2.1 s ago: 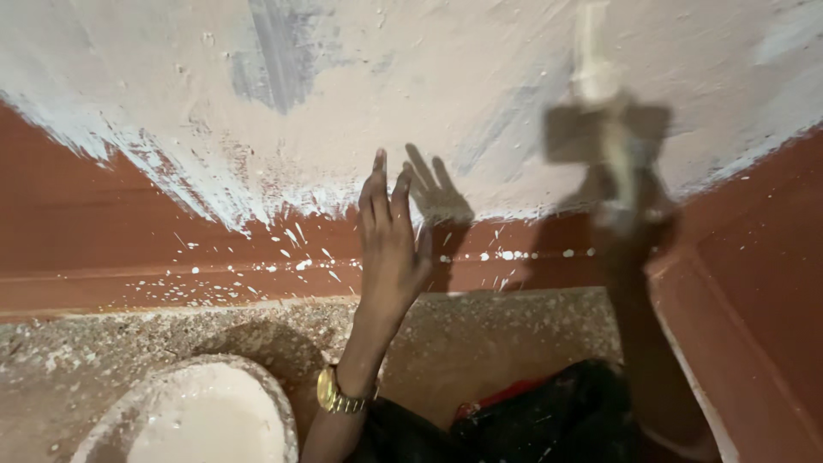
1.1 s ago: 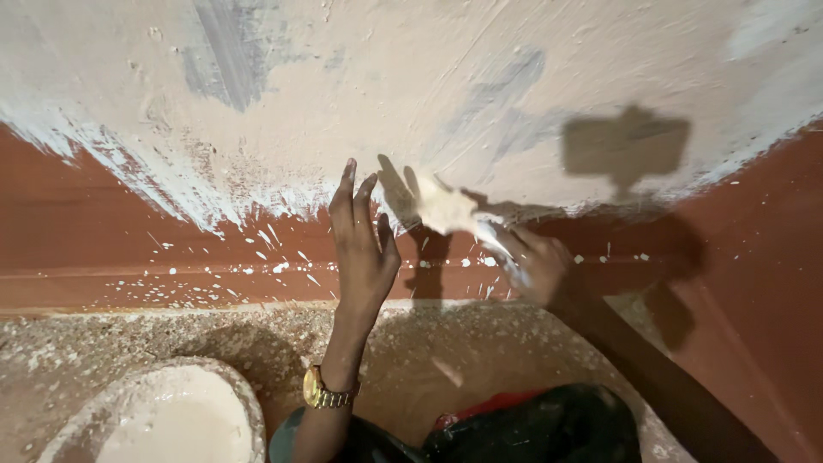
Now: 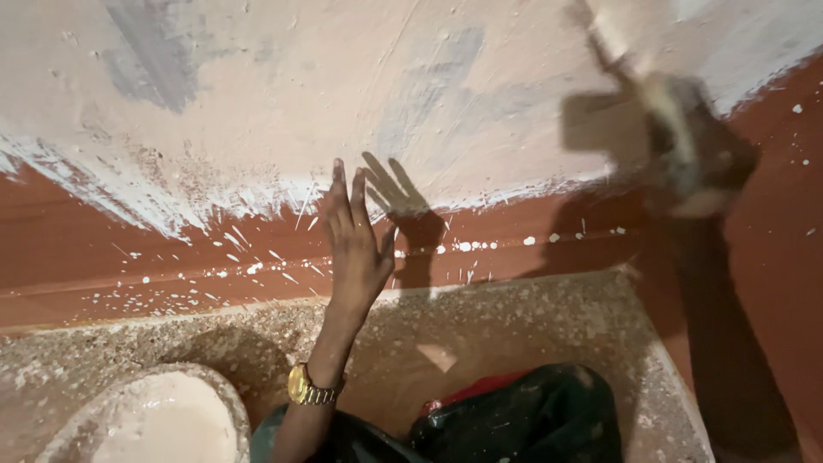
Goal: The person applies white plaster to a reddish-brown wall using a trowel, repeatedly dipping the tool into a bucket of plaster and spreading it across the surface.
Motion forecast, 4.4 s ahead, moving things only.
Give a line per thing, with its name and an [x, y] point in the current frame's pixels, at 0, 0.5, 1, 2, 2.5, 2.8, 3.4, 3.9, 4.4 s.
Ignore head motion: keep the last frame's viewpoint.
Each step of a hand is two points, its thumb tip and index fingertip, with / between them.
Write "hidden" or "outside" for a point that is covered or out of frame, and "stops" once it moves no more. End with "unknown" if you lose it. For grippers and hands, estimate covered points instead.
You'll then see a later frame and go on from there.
plaster-coated paintbrush: [647, 85] [486, 201] [535, 168] [520, 198] [494, 180] [528, 145] [438, 226] [474, 55] outside
left hand: [396, 226]/[356, 170] [383, 224]/[359, 177] [394, 217]/[373, 169] [371, 227]/[346, 173] [365, 236]/[336, 174] [377, 228]/[335, 168] [354, 227]/[302, 170] [346, 229]/[282, 174] [355, 229]/[298, 168]
right hand: [639, 141]/[691, 72] [508, 229]/[503, 201] [535, 228]/[544, 193] [551, 231]/[553, 196] [516, 227]/[513, 195] [559, 177]/[556, 141] [467, 240]/[456, 213] [500, 126]/[505, 86] [593, 16]/outside

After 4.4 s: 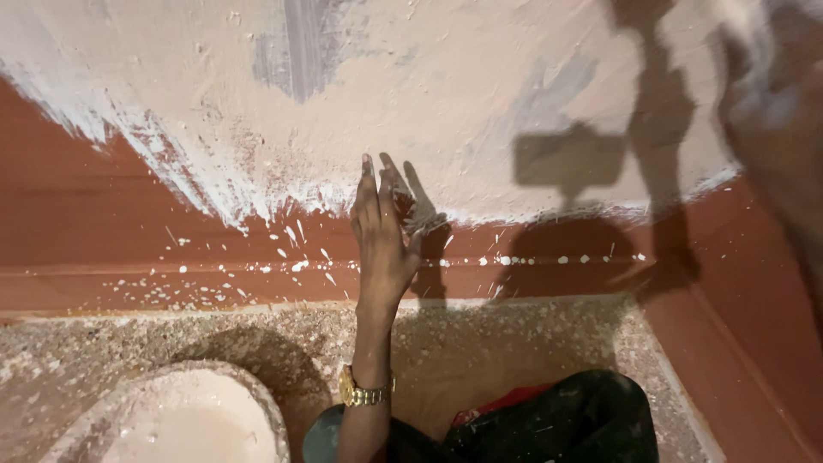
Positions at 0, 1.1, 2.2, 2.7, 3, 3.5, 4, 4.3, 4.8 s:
plaster-coated paintbrush: [746, 28] hidden [438, 173] [399, 34] [336, 189] [186, 459] [178, 456] [197, 380] [569, 191]
left hand: [419, 233]/[383, 169] [338, 222]/[269, 184] [346, 224]/[299, 182] [319, 234]/[274, 193] [263, 273]/[217, 241] outside outside outside [375, 302]/[344, 268]
right hand: [698, 65]/[732, 20] outside [490, 196]/[476, 177] [464, 104]/[460, 71] [383, 230]/[358, 194] outside/[190, 450] outside/[169, 443] [212, 386]/[213, 365] [567, 238]/[579, 222]

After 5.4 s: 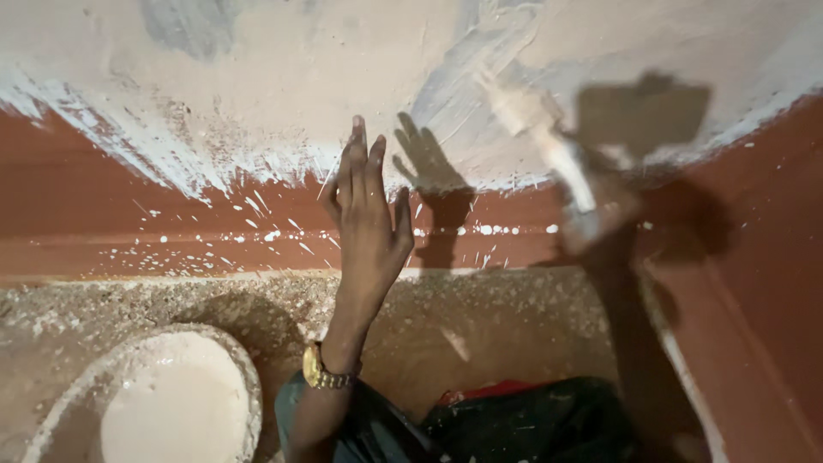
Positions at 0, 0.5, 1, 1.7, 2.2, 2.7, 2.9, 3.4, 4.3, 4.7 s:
plaster-coated paintbrush: [540, 132] [484, 171] [614, 54] [703, 138] [511, 185] [590, 173] [483, 189] [659, 162] [552, 168] [621, 157]
left hand: [400, 195]/[374, 139] [384, 203]/[358, 153] [366, 203]/[360, 170] [420, 212]/[400, 157] [382, 211]/[383, 157] [453, 241]/[404, 163] [439, 227]/[390, 164] [408, 213]/[385, 157] [389, 201]/[365, 149] [391, 199]/[352, 149]
right hand: [570, 191]/[584, 156] [525, 214]/[527, 182] [597, 123]/[623, 85] [642, 196]/[671, 175] [539, 228]/[548, 202] [586, 224]/[606, 199] [523, 246]/[531, 216] [633, 228]/[652, 207] [548, 228]/[560, 205] [591, 223]/[613, 200]

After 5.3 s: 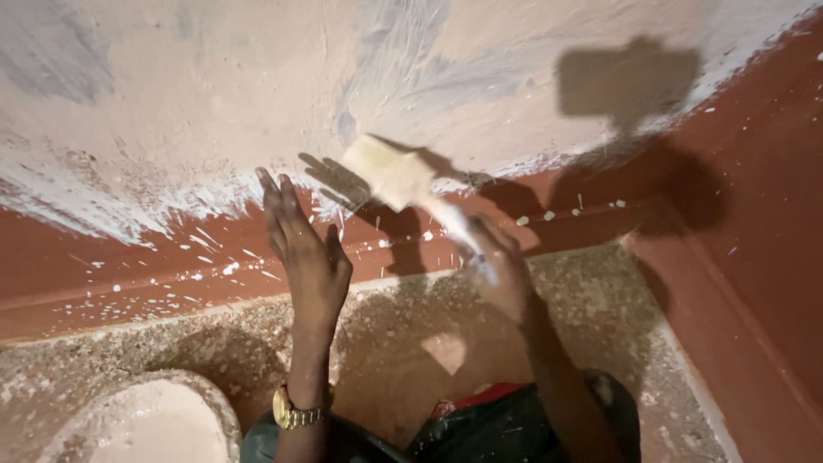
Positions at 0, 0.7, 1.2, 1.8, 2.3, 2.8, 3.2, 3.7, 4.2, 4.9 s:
plaster-coated paintbrush: [418, 193] [398, 219] [609, 137] [650, 139] [395, 231] [724, 158] [408, 213] [679, 148] [438, 218] [391, 226]
left hand: [334, 222]/[284, 179] [313, 237]/[282, 182] [352, 226]/[298, 177] [340, 219]/[278, 173] [315, 225]/[266, 182] [339, 219]/[294, 173] [321, 224]/[277, 179] [362, 235]/[318, 179] [326, 219]/[280, 174] [325, 230]/[268, 176]
right hand: [473, 241]/[474, 212] [442, 271]/[439, 244] [581, 210]/[614, 180] [644, 198]/[656, 183] [426, 281]/[428, 254] [687, 202]/[704, 184] [443, 269]/[449, 240] [637, 206]/[664, 180] [455, 259]/[458, 231] [423, 274]/[423, 247]

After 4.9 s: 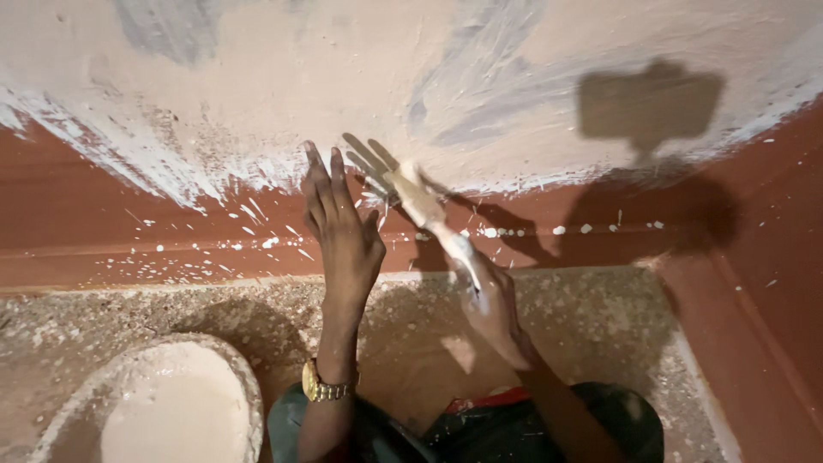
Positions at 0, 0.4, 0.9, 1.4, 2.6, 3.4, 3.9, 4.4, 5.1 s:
plaster-coated paintbrush: [433, 219] [626, 80] [469, 222] [568, 91] [532, 172] [495, 217] [647, 32] [565, 76] [566, 100]
left hand: [374, 214]/[334, 154] [406, 221]/[368, 155] [382, 219]/[337, 155] [383, 217]/[340, 158] [381, 216]/[338, 156] [384, 216]/[345, 157] [386, 213]/[344, 157] outside outside
right hand: [459, 270]/[462, 243] [621, 180]/[647, 147] [498, 251]/[487, 226] [595, 161]/[596, 127] [568, 179]/[563, 152] [521, 240]/[510, 221] [671, 89]/[686, 46] [605, 138]/[611, 108] [587, 139]/[589, 116]

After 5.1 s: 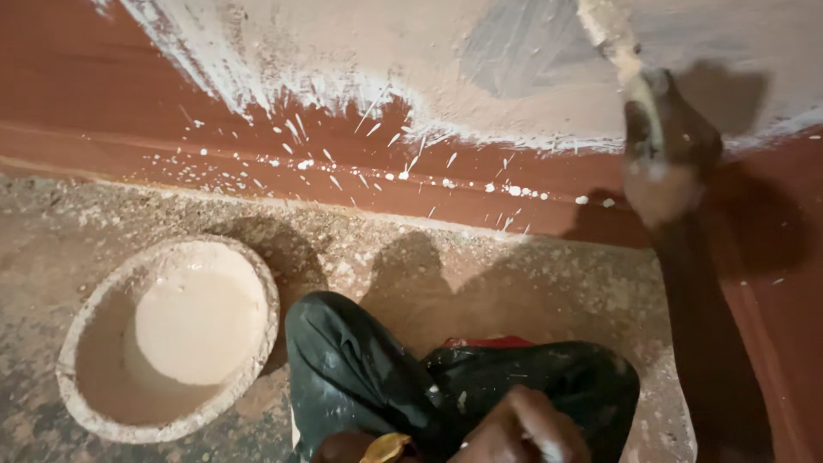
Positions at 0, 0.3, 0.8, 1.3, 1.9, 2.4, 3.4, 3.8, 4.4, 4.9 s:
plaster-coated paintbrush: [624, 54] [608, 52] [603, 60] [471, 96] [198, 299] [215, 335] [198, 285] [480, 172] [634, 111] [539, 136]
left hand: outside/[554, 457] [507, 439]/[494, 422] [379, 391]/[364, 391] [301, 424]/[340, 404] [216, 356]/[190, 347] [219, 360]/[187, 356] [175, 412]/[139, 408] [319, 230]/[314, 222] [434, 125]/[428, 98] [422, 127]/[417, 104]
right hand: [635, 98]/[642, 73] [619, 107]/[638, 80] [626, 130]/[647, 96] [477, 160]/[485, 137] [196, 308]/[199, 283] [227, 341]/[216, 321] [233, 293]/[230, 286] [522, 204]/[522, 185] [635, 166]/[647, 146] [540, 189]/[557, 160]

